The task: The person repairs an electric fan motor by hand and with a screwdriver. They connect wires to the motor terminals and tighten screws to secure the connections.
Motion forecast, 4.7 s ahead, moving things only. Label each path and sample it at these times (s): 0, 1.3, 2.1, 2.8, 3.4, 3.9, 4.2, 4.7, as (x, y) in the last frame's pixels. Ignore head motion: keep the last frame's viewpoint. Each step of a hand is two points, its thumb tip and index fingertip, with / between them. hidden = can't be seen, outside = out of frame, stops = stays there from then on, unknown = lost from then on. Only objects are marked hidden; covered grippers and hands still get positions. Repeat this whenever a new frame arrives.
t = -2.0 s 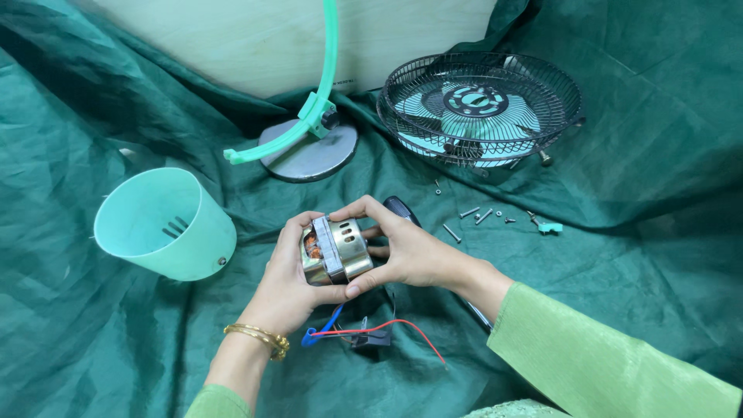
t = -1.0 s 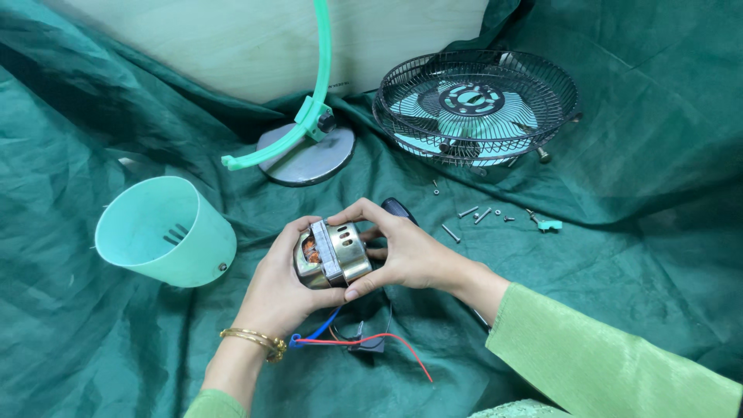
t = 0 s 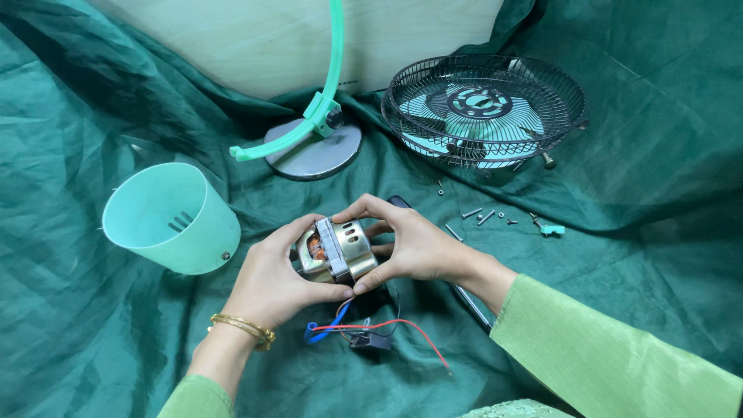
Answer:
metal fan motor with wires: (334, 252) (349, 258) (368, 252) stops
black-handled screwdriver: (405, 208) (405, 208) (436, 236) (452, 149) (438, 154) (432, 159) stops
left hand: (348, 293)/(319, 219) (312, 272)/(348, 210) (385, 262)/(381, 171) (391, 251)/(365, 214) stops
right hand: (359, 292)/(336, 224) (364, 290)/(347, 222) (407, 219)/(417, 174) (518, 17)/(469, 77) (472, 37)/(444, 98) (463, 42)/(436, 103) (461, 44)/(438, 104) (458, 38)/(433, 102)

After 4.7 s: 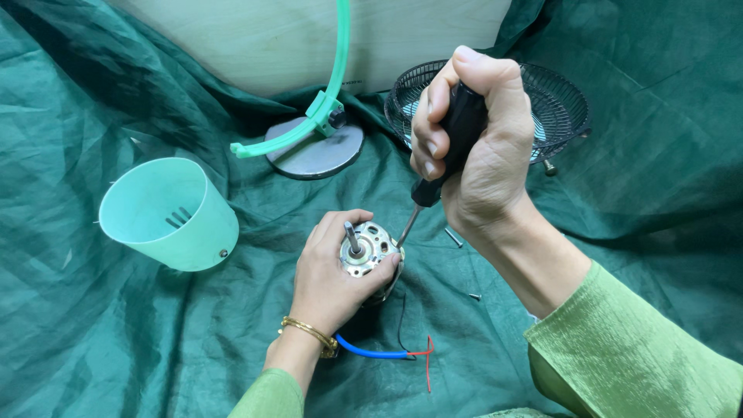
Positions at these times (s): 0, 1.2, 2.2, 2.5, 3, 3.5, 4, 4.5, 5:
black-handled screwdriver: (439, 171) (432, 170) (418, 168) (414, 173) (403, 174) (413, 168) (406, 172) (420, 171) (420, 167)
right hand: (477, 49)/(447, 112) (459, 59)/(431, 118) (456, 39)/(410, 87) (448, 49)/(407, 87) (413, 57)/(403, 77) (450, 27)/(405, 68) (414, 53)/(410, 61) (454, 30)/(420, 78) (448, 42)/(423, 62)

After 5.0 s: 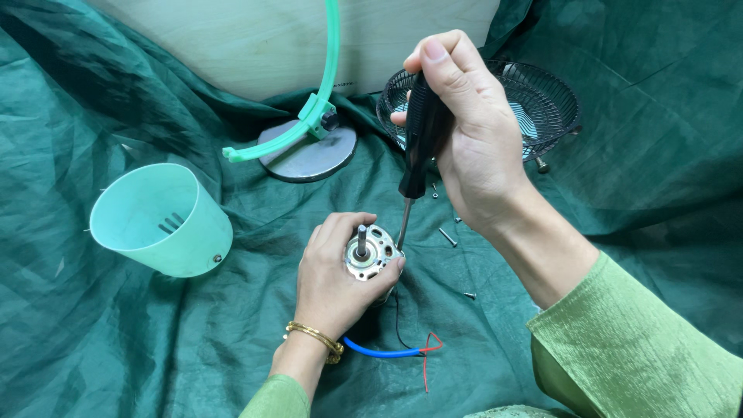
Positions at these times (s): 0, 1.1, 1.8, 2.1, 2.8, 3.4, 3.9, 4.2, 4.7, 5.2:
black-handled screwdriver: (416, 168) (402, 171) (388, 172) (401, 173) (417, 174) (408, 169) (418, 168) (424, 161) (424, 159) (433, 159)
right hand: (440, 46)/(416, 65) (412, 54)/(385, 63) (389, 56)/(365, 68) (452, 37)/(401, 81) (410, 72)/(411, 83) (414, 69)/(396, 69) (453, 55)/(418, 56) (449, 75)/(434, 43) (454, 86)/(439, 48) (472, 70)/(451, 44)

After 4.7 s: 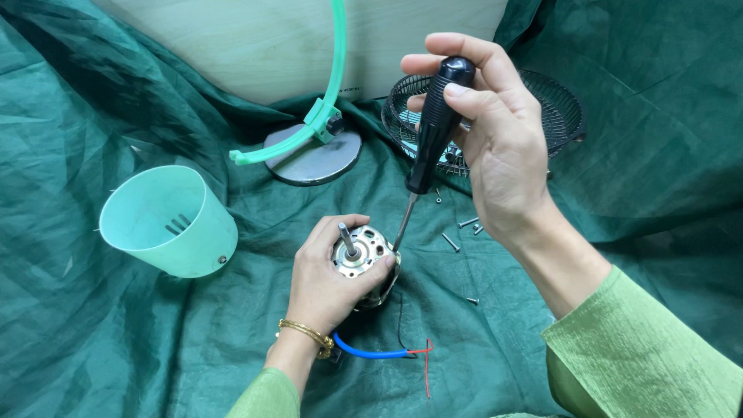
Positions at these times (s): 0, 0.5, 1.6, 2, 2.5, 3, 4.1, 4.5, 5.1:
metal fan motor with wires: (365, 260) (365, 263) (365, 263) (359, 262) (334, 253) (313, 257) (284, 264) (303, 254) (336, 249)
black-handled screwdriver: (425, 163) (434, 163) (413, 168) (467, 169) (421, 235) (451, 233) (455, 241) stops
mint green plastic motor cover: (168, 222) (168, 222) (168, 222) (168, 222) (168, 222) (168, 222) (181, 231) (173, 231) (173, 231)
left hand: (390, 261)/(366, 225) (389, 262)/(365, 226) (389, 262)/(362, 226) (388, 276)/(357, 229) (347, 239)/(319, 215) (296, 244)/(276, 227) (262, 258)/(260, 255) (286, 244)/(277, 271) (319, 245)/(306, 246)
right hand: (455, 92)/(441, 54) (473, 77)/(453, 51) (405, 115)/(419, 51) (449, 105)/(479, 43) (412, 248)/(398, 205) (405, 240)/(372, 208) (276, 262)/(280, 230) (298, 245)/(295, 223) (332, 237)/(335, 206)

